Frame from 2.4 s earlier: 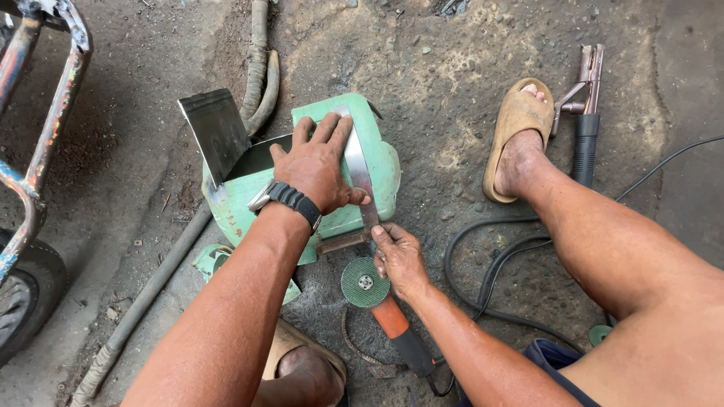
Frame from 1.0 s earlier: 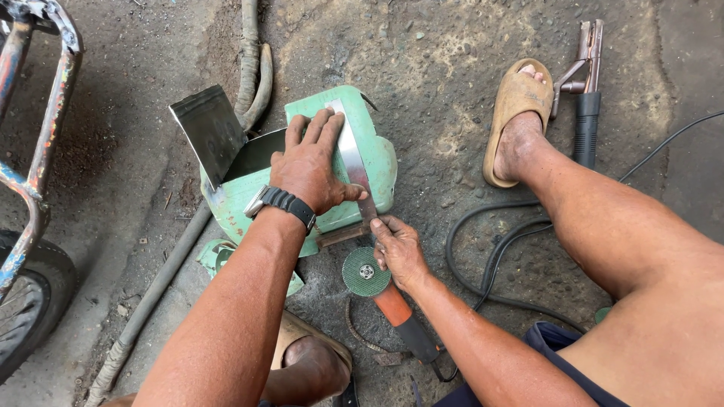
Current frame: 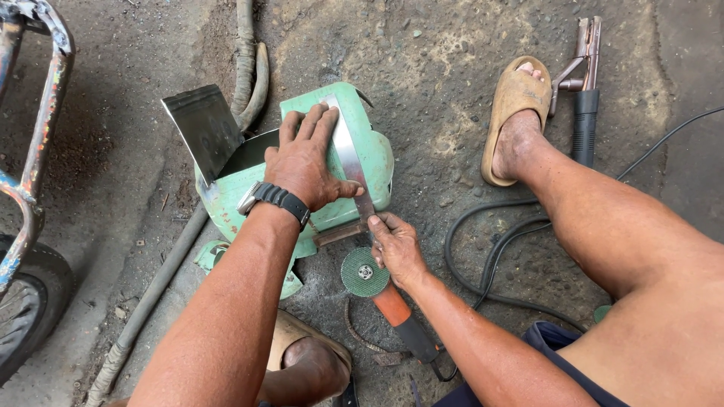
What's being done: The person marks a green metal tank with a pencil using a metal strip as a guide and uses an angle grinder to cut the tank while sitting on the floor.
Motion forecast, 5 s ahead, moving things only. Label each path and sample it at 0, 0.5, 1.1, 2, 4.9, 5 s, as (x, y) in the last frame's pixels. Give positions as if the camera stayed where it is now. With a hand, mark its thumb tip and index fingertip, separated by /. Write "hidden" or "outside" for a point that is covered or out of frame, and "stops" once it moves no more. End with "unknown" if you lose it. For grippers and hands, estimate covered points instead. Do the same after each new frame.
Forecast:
green metal tank: (294, 167) (294, 174) (295, 180) (300, 182) (296, 184) (294, 186)
metal try square: (352, 165) (354, 172) (355, 180) stops
right hand: (372, 218)/(365, 223) (392, 224)/(388, 233) (576, 162)/(686, 140) unknown

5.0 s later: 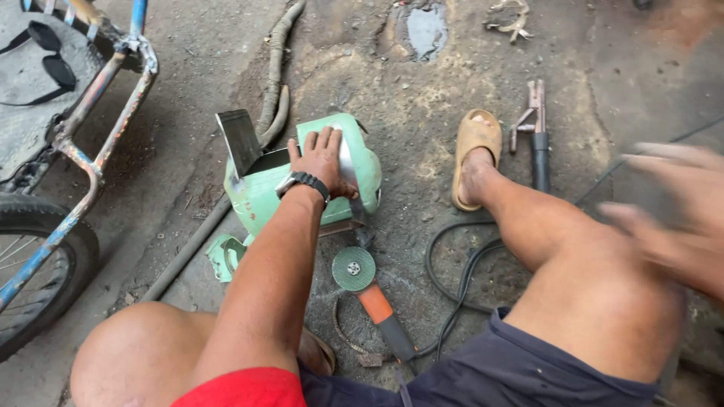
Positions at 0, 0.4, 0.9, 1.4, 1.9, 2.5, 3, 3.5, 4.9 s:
green pencil: hidden hidden hidden hidden hidden hidden (470, 140) (453, 147) (357, 98)
right hand: (558, 205)/(558, 152) (359, 187)/(351, 150) (355, 184)/(345, 147) (539, 96)/(546, 58) unknown

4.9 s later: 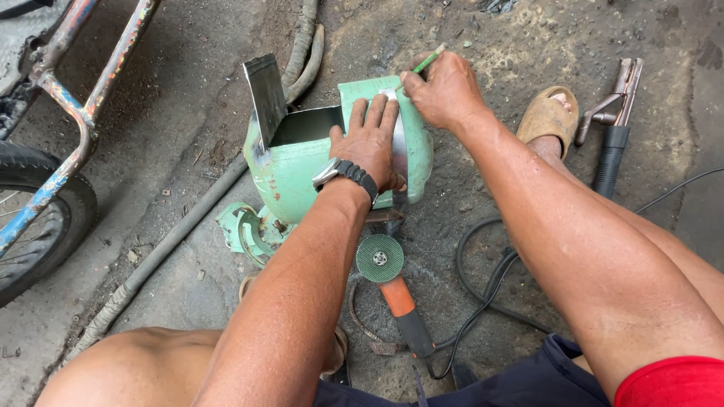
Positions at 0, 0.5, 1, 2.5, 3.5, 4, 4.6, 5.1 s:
metal try square: (400, 154) (400, 154) (401, 151) (399, 144) (400, 148) (398, 156) (421, 145) (607, 130)
green pencil: (422, 66) (442, 116) (428, 59) (443, 162) (445, 143) (436, 215) (455, 231) (629, 261)
left hand: (401, 192)/(393, 101) (401, 187)/(392, 102) (404, 195)/(393, 101) (402, 178)/(389, 84) (402, 183)/(391, 96) (403, 186)/(390, 99) (376, 100)/(343, 69) (350, 80)/(331, 94)
right hand: (408, 76)/(417, 101) (417, 120)/(415, 121) (407, 72)/(407, 74) (421, 155)/(416, 151) (420, 146)/(416, 147) (424, 211)/(425, 204) (425, 218)/(425, 214) (591, 231)/(602, 227)

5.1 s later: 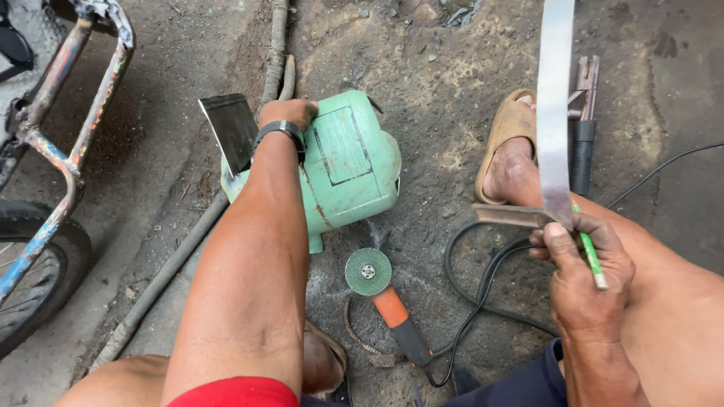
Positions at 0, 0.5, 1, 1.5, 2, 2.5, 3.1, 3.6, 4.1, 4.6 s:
green metal tank: (315, 166) (315, 137) (317, 149) (323, 155) (323, 155) (322, 141) stops
metal try square: (552, 130) (518, 120) (398, 150) (369, 141) (374, 156) (369, 150) (371, 139) stops
green pencil: (589, 251) (563, 238) (450, 231) (426, 198) (418, 206) (407, 212) (406, 209) stops
left hand: (318, 105)/(303, 120) (326, 117)/(312, 129) (346, 137)/(302, 130) (349, 138)/(326, 90) (366, 103)/(345, 85) (358, 96)/(353, 70) (360, 97)/(355, 72) stops
right hand: (551, 226)/(561, 221) (526, 220)/(531, 211) (422, 219)/(418, 217) (402, 195)/(399, 195) (391, 204)/(393, 199) (379, 200)/(380, 201) (383, 193)/(383, 197) stops

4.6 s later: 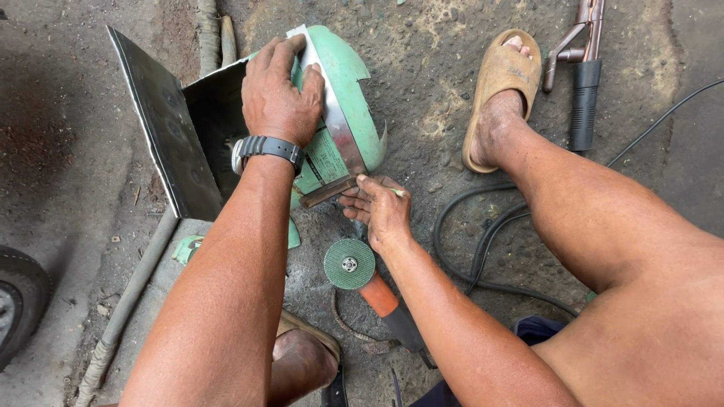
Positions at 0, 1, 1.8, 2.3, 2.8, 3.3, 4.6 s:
green metal tank: (271, 122) (270, 121) (272, 122) (272, 123) (274, 126) (272, 136) (282, 158)
metal try square: (335, 116) (333, 117) (330, 114) (331, 115) (334, 116) (343, 131) (353, 156)
green pencil: (389, 190) (388, 188) (387, 188) (389, 188) (392, 189) (449, 182) (400, 113)
left hand: (312, 68)/(301, 39) (317, 68)/(302, 38) (330, 150)/(303, 34) (333, 150)/(301, 36) (347, 153)/(305, 38) (356, 171)/(314, 55) (362, 200)/(337, 102)
right hand: (360, 179)/(355, 176) (358, 177)/(354, 175) (357, 175)/(354, 175) (358, 175)/(355, 179) (362, 177)/(357, 179) (428, 172)/(421, 161) (357, 115)/(371, 93)

